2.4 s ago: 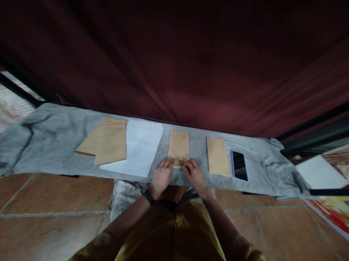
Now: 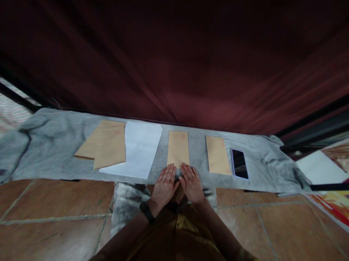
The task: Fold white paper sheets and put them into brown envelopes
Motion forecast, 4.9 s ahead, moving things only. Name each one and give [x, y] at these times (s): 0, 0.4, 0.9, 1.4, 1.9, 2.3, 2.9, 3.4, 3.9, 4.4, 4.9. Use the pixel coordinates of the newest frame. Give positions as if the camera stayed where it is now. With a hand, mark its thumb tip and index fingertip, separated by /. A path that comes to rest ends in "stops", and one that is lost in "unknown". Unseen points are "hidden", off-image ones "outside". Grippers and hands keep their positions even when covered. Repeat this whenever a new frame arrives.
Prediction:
left hand: [177, 181]/[177, 168] [174, 181]/[172, 169] [169, 180]/[172, 170] [186, 162]/[185, 151] [184, 144]/[182, 137] [175, 182]/[175, 168] [174, 181]/[176, 169] [176, 183]/[179, 169] stops
right hand: [181, 178]/[180, 167] [188, 178]/[187, 167] [172, 174]/[171, 163] [174, 176]/[175, 166] [174, 175]/[174, 163] [176, 174]/[174, 163] [178, 175]/[175, 164] [184, 179]/[182, 167] [180, 179]/[178, 167] [187, 178]/[186, 167] [179, 179]/[178, 168]

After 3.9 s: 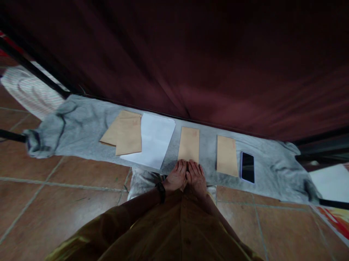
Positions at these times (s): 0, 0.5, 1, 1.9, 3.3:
right hand: [188, 173]/[187, 162] [195, 173]/[195, 163] [188, 173]/[187, 163] [193, 172]/[195, 162] [195, 175]/[194, 164]

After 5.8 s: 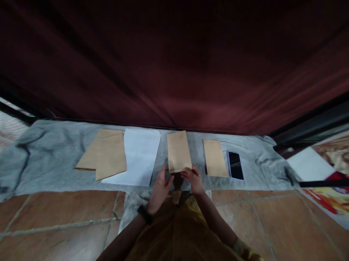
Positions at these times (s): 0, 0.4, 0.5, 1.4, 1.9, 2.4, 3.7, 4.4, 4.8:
brown envelope: [179, 151] [176, 154] [176, 153] [182, 151] [186, 144] [177, 152] [176, 156] stops
left hand: [172, 176]/[168, 165] [178, 174]/[176, 173] [179, 174]/[177, 173] [184, 173]/[183, 172] [181, 165]/[180, 163] [177, 168]/[177, 163] [179, 154]/[175, 144] [181, 193]/[180, 175] [179, 194]/[179, 176]

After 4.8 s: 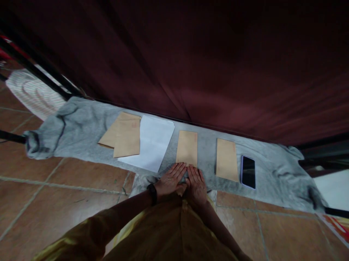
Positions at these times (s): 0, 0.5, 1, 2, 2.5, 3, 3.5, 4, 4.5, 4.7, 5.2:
brown envelope: [187, 149] [188, 150] [190, 149] [192, 149] [194, 147] [200, 149] [234, 153] [235, 157] [233, 160] stops
white paper sheet: [154, 143] [154, 143] [154, 143] [154, 143] [154, 143] [154, 143] [154, 143] [154, 143] [153, 143] [153, 143] [176, 158]
left hand: [185, 187]/[187, 169] [179, 187]/[180, 169] [179, 185]/[180, 168] [178, 176]/[178, 164] [187, 169]/[187, 167] [189, 169]/[189, 161] [184, 172]/[188, 169] [176, 166]/[180, 162] [164, 160]/[158, 151] [161, 158]/[160, 154] [188, 177]/[192, 172]
right hand: [188, 179]/[188, 168] [195, 180]/[194, 169] [187, 177]/[187, 166] [196, 166]/[195, 165] [201, 169]/[202, 167] [203, 170]/[204, 173] [230, 170]/[232, 176] [233, 178]/[232, 180] [224, 182]/[219, 181] [214, 179]/[211, 177] [199, 164]/[197, 166]

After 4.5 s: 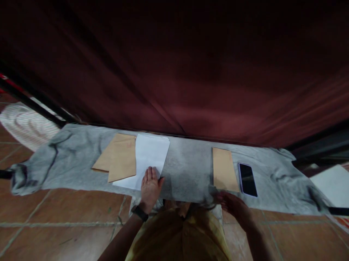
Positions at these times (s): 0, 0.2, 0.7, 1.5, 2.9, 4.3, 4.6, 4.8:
white paper sheet: [149, 161] [149, 162] [174, 174] [188, 172] [184, 174] [193, 159] [187, 167] [184, 170]
left hand: [162, 178]/[156, 169] [158, 176]/[157, 172] [188, 193]/[192, 187] unknown
right hand: [225, 194]/[220, 194] [214, 192]/[212, 191] [198, 178]/[195, 181] [201, 174]/[201, 170] [205, 193]/[195, 182] [221, 150]/[218, 149] [206, 164]/[206, 153] [194, 194]/[191, 181]

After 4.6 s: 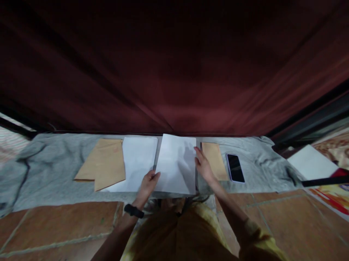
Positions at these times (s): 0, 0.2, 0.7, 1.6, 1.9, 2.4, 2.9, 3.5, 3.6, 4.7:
white paper sheet: [177, 165] [175, 168] [174, 171] [176, 161] [175, 161] [175, 159] stops
right hand: [196, 159]/[194, 149] [186, 190]/[182, 178] [191, 198]/[184, 188] [194, 171]/[193, 173] [192, 164]/[191, 166] [190, 159]/[190, 159] [188, 157]/[190, 156] [188, 153]/[191, 153] [188, 152]/[191, 152] [189, 151]/[192, 148]

